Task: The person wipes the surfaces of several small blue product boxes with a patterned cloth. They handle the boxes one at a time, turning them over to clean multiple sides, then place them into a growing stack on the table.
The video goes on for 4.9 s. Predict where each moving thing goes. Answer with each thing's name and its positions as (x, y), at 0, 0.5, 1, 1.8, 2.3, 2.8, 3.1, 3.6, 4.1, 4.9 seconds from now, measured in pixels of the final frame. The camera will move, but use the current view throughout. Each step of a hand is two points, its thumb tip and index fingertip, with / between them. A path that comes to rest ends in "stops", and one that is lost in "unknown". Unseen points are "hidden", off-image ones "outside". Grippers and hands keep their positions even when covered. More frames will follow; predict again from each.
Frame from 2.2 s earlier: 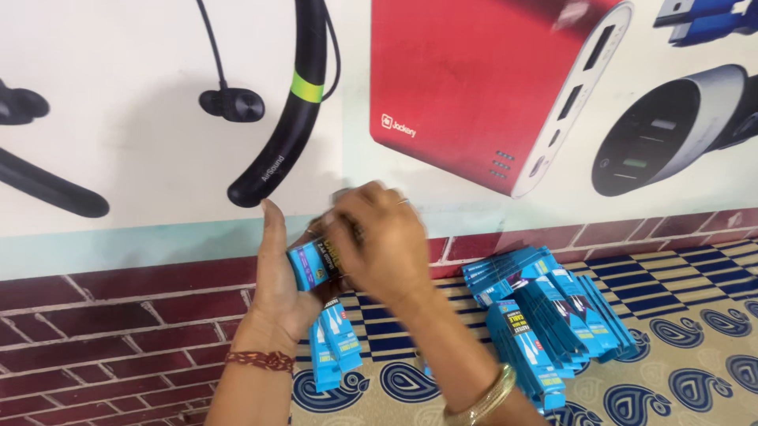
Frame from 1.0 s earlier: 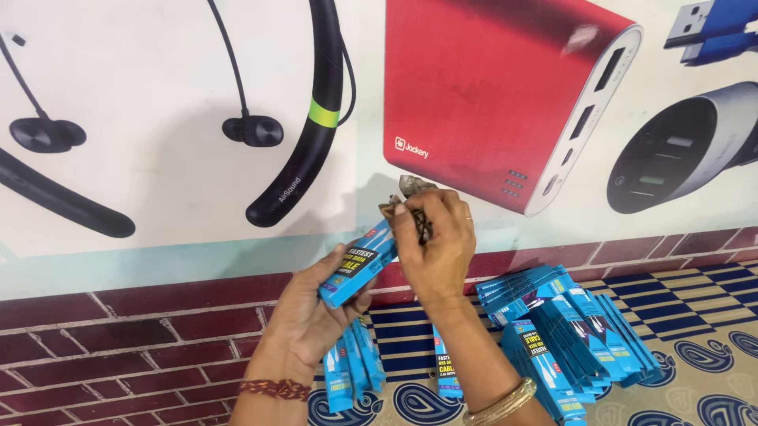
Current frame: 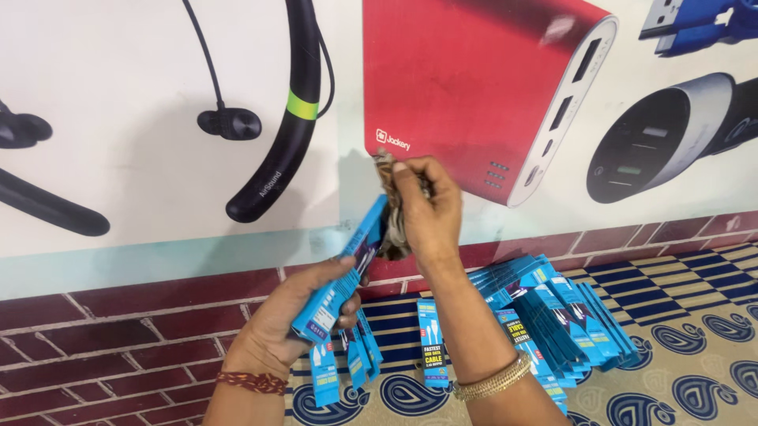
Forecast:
patterned brown cloth: (394, 207) (337, 251) (336, 262) (382, 280) (377, 294) (373, 299) (377, 297) (380, 300) (414, 298) (421, 346)
blue USB cable box: (346, 267) (344, 242) (341, 264) (336, 310) (330, 323) (346, 297) (332, 321) (333, 344) (331, 342) (331, 334)
left hand: (350, 257)/(360, 271) (322, 248)/(349, 242) (324, 262)/(342, 259) (344, 312)/(323, 301) (340, 335)/(317, 314) (334, 323)/(334, 297) (319, 319)/(344, 315) (342, 328)/(344, 322) (346, 320)/(368, 316) (398, 301)/(404, 283)
right hand: (398, 168)/(394, 177) (329, 258)/(336, 252) (327, 268)/(332, 260) (377, 268)/(378, 267) (371, 282)/(375, 280) (367, 290)/(359, 258) (368, 288)/(365, 274) (372, 294)/(369, 283) (411, 287)/(410, 281) (422, 342)/(427, 316)

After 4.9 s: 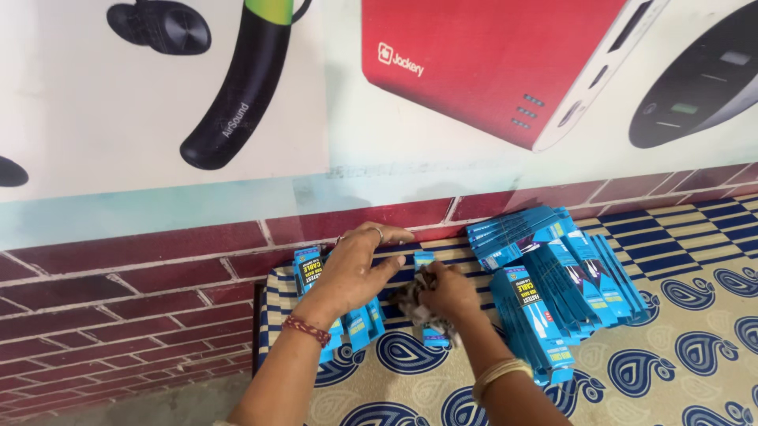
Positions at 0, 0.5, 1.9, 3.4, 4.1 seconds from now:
patterned brown cloth: (422, 303) (429, 303) (377, 214) (359, 220) (366, 220)
blue USB cable box: (430, 298) (433, 292) (375, 223) (365, 223) (349, 230)
left hand: (403, 261)/(410, 239) (403, 261)/(403, 233) (354, 201)/(379, 201) (333, 197)/(361, 195) (327, 189)/(356, 188)
right hand: (423, 299)/(430, 271) (426, 289)/(443, 265) (386, 243)/(375, 216) (353, 209)/(353, 194) (346, 197)/(339, 176)

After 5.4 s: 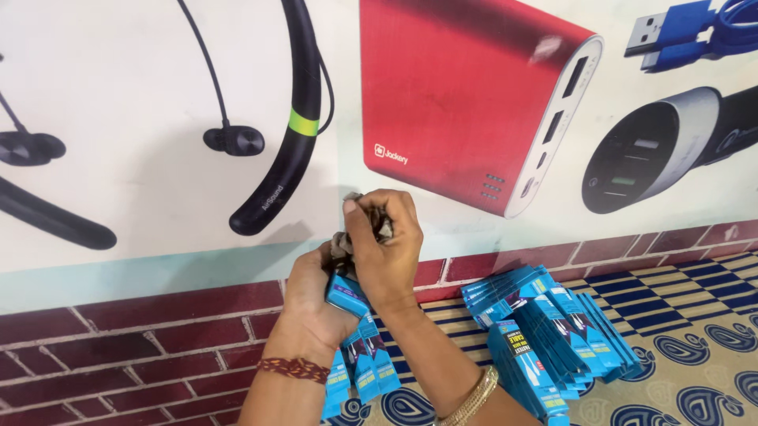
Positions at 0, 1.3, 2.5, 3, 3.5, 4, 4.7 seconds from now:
patterned brown cloth: (361, 232) (351, 232) (351, 236) (370, 217) (373, 197) (341, 217) (347, 230)
blue USB cable box: (354, 267) (342, 267) (330, 255) (341, 267) (334, 254) (337, 254) (335, 260)
left hand: (335, 243)/(346, 234) (324, 242)/(342, 236) (292, 221)/(335, 213) (293, 221)/(352, 225) (278, 218)/(347, 218) (285, 225)/(339, 232) (288, 228)/(341, 236)
right hand: (347, 202)/(357, 207) (334, 234)/(337, 219) (335, 234)/(340, 223) (356, 214)/(361, 203) (362, 197)/(368, 188) (332, 214)/(332, 202) (337, 225)/(339, 212)

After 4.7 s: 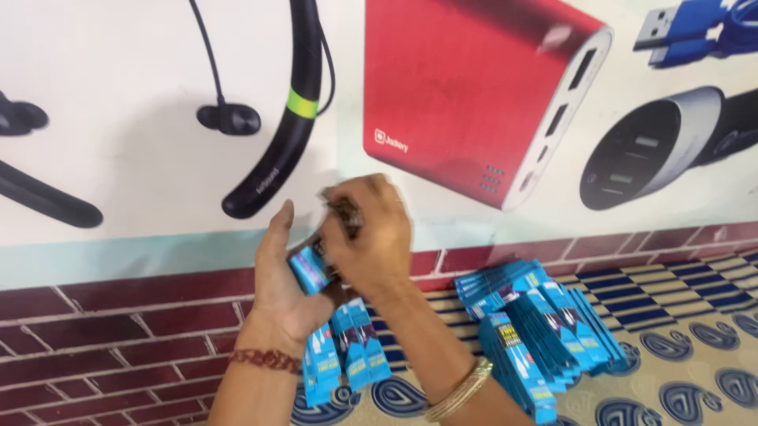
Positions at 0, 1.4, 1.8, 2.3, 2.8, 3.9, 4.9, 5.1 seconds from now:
patterned brown cloth: (345, 218) (368, 200) (351, 213) (372, 218) (336, 254) (331, 254) (334, 237) (331, 259)
blue USB cable box: (332, 248) (337, 235) (333, 236) (340, 240) (308, 242) (307, 235) (312, 250) (306, 235)
left hand: (284, 215)/(338, 224) (273, 191)/(349, 201) (283, 192)/(348, 201) (280, 190)/(353, 199) (297, 205)/(318, 208) (295, 236)/(307, 223) (301, 247)/(310, 231) (291, 237)/(299, 223)
right hand: (335, 213)/(337, 200) (355, 198)/(359, 185) (338, 212)/(345, 204) (365, 199)/(372, 188) (305, 232)/(316, 215) (312, 269)/(318, 255) (323, 253)/(321, 235) (329, 278)/(320, 258)

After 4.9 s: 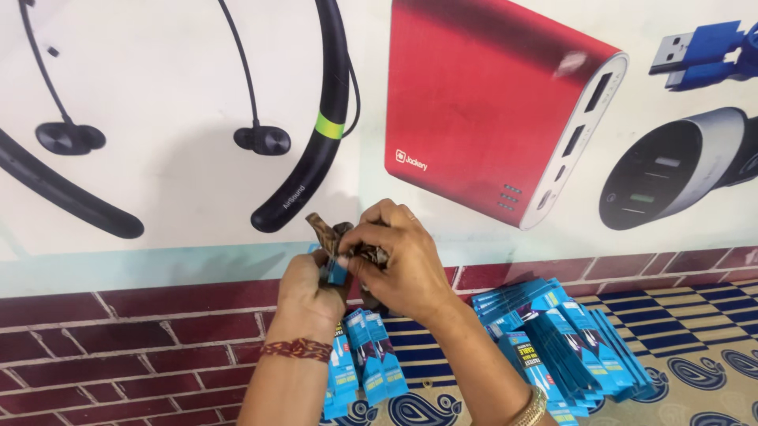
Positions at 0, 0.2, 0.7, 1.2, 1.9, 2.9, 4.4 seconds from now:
patterned brown cloth: (355, 254) (352, 275) (387, 252) (375, 273) (417, 244) (336, 232) (351, 243)
blue USB cable box: (332, 265) (326, 251) (356, 247) (350, 247) (346, 251) (354, 251) (361, 250)
left hand: (321, 262)/(330, 247) (312, 252)/(320, 239) (344, 244)/(361, 233) (334, 237)/(358, 240) (344, 241)/(352, 247) (313, 219)/(341, 214) (307, 214)/(344, 216)
right hand: (345, 269)/(343, 252) (349, 293)/(342, 274) (359, 235)/(364, 214) (349, 266)/(351, 254) (390, 233)/(400, 224) (331, 242)/(339, 207) (337, 240)/(352, 240)

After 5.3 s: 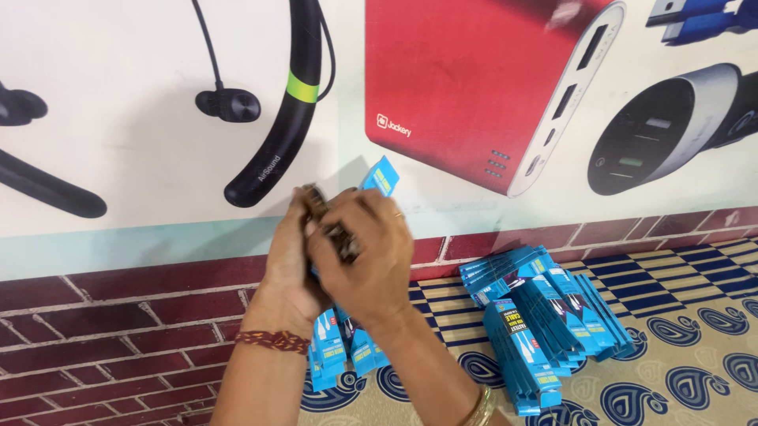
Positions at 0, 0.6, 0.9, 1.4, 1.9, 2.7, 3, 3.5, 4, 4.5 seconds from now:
patterned brown cloth: (332, 230) (352, 225) (350, 226) (351, 233) (357, 223) (363, 225) (368, 227) (365, 220) (355, 230) (425, 225)
blue USB cable box: (353, 222) (357, 242) (354, 243) (348, 253) (344, 260) (340, 264) (344, 272) (337, 265) (330, 271) (346, 266)
left hand: (295, 193)/(343, 199) (306, 192)/(341, 196) (307, 203)/(344, 211) (302, 208)/(348, 217) (306, 205)/(354, 218) (321, 205)/(360, 226) (322, 212)/(367, 234) (307, 206)/(364, 222) (327, 218)/(357, 229) (348, 238)/(343, 227)
right hand: (317, 229)/(331, 225) (339, 219)/(350, 215) (340, 226)/(351, 224) (339, 236)/(349, 232) (345, 224)/(353, 220) (355, 227)/(357, 221) (358, 231)/(364, 225) (353, 217)/(358, 214) (349, 222)/(353, 214) (418, 187)/(419, 189)

